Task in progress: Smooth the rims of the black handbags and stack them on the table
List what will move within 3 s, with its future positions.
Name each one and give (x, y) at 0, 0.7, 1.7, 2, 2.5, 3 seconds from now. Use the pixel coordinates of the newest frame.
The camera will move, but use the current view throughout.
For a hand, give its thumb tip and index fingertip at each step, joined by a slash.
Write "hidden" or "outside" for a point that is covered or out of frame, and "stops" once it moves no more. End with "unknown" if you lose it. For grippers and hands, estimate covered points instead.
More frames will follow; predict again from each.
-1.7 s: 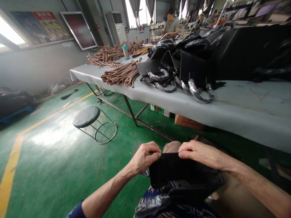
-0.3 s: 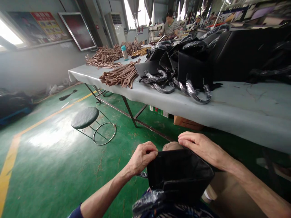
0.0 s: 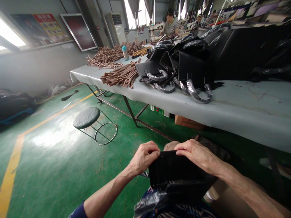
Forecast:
black handbag with wrapped handles: (180, 174) (181, 173) (181, 177) (178, 179) (185, 166) (188, 165)
left hand: (159, 152)/(160, 159) (168, 152)/(166, 158) (178, 150)/(174, 156) (189, 151)/(184, 150) (179, 133)/(175, 137) (176, 133)/(172, 136)
right hand: (176, 152)/(176, 159) (186, 150)/(182, 156) (194, 153)/(195, 158) (191, 151)/(195, 159) (188, 139)/(188, 141) (196, 160)/(195, 164)

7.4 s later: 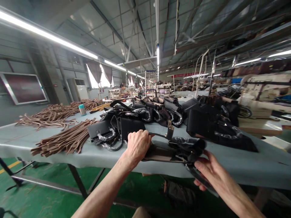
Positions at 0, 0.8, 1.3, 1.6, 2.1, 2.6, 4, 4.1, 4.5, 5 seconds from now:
black handbag with wrapped handles: (169, 150) (169, 156) outside outside outside outside outside outside outside outside
left hand: (152, 135)/(146, 140) (162, 136)/(155, 142) (140, 213)/(130, 215) outside outside outside outside outside outside outside
right hand: (198, 157)/(197, 149) (166, 163)/(152, 147) outside unknown

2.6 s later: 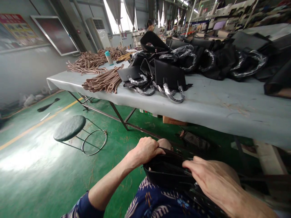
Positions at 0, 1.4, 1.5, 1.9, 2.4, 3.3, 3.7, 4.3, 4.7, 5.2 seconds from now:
black handbag with wrapped handles: (169, 171) (162, 173) (162, 175) (162, 173) (166, 177) (169, 169) (168, 167) (168, 164) (169, 165) (171, 168)
left hand: (166, 152)/(156, 151) (161, 161)/(162, 149) (161, 163)/(163, 151) (158, 169)/(159, 152) (161, 166)/(162, 162) (160, 151)/(161, 153) (159, 147)/(159, 150) (158, 144)/(157, 147) (157, 143)/(157, 145) (161, 146)/(161, 148)
right hand: (194, 167)/(184, 169) (186, 166)/(183, 172) (185, 169)/(183, 174) (185, 171)/(180, 173) (185, 171)/(182, 175) (182, 162)/(177, 153) (175, 150)/(173, 151) (174, 145)/(174, 150) (173, 146)/(174, 151) (167, 146)/(165, 148)

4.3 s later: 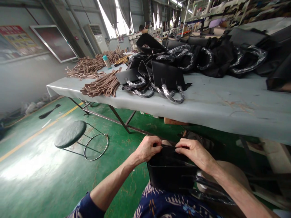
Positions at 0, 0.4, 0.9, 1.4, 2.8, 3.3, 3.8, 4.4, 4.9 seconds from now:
black handbag with wrapped handles: (172, 170) (172, 170) (175, 173) (181, 165) (182, 159) (173, 173) (172, 169) stops
left hand: (159, 148)/(159, 151) (159, 147)/(158, 149) (164, 150)/(163, 152) (176, 153)/(163, 127) (151, 139)/(161, 137) (152, 161)/(161, 147) (150, 155)/(165, 149) (159, 152)/(165, 149) (160, 149)/(166, 146)
right hand: (176, 149)/(176, 153) (175, 150)/(177, 154) (169, 149)/(168, 151) (182, 143)/(184, 148) (191, 140)/(198, 148) (176, 154)/(181, 161) (178, 152)/(187, 160) (178, 152)/(186, 159) (178, 148)/(187, 156)

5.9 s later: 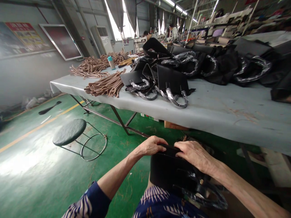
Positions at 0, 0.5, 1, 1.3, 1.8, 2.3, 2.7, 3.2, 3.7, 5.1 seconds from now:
black handbag with wrapped handles: (175, 171) (175, 171) (175, 173) (177, 175) (182, 176) (180, 178) (184, 170) (176, 163) (165, 191) (167, 194)
left hand: (164, 150)/(169, 149) (168, 151)/(171, 150) (170, 151)/(170, 151) (167, 156)/(165, 148) (165, 152)/(167, 150) (167, 152)/(167, 151) (167, 139)/(167, 136) (164, 150)/(162, 140) (157, 178)/(169, 168) (175, 163)/(174, 167)
right hand: (179, 153)/(178, 152) (176, 149)/(180, 155) (170, 149)/(174, 152) (171, 150)/(174, 155) (178, 148)/(181, 155) (166, 149)/(165, 151) (172, 139)/(176, 145) (185, 140)/(189, 144) (187, 170)/(192, 178) (178, 162)/(179, 169)

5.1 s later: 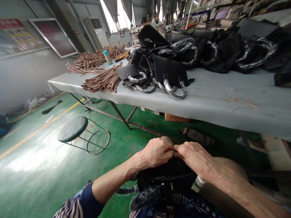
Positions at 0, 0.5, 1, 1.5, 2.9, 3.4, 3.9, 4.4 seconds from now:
left hand: (173, 152)/(172, 156) (149, 157)/(152, 158) (158, 155)/(161, 157) (161, 157)/(160, 158) (157, 158)/(151, 152) (164, 166)/(164, 160) (141, 163)/(147, 156) (146, 156)/(148, 159)
right hand: (177, 152)/(178, 157) (176, 151)/(181, 159) (176, 155)/(181, 162) (175, 155)/(180, 162) (175, 155)/(178, 161) (166, 157)/(166, 164) (168, 152)/(174, 162) (167, 154)/(173, 164)

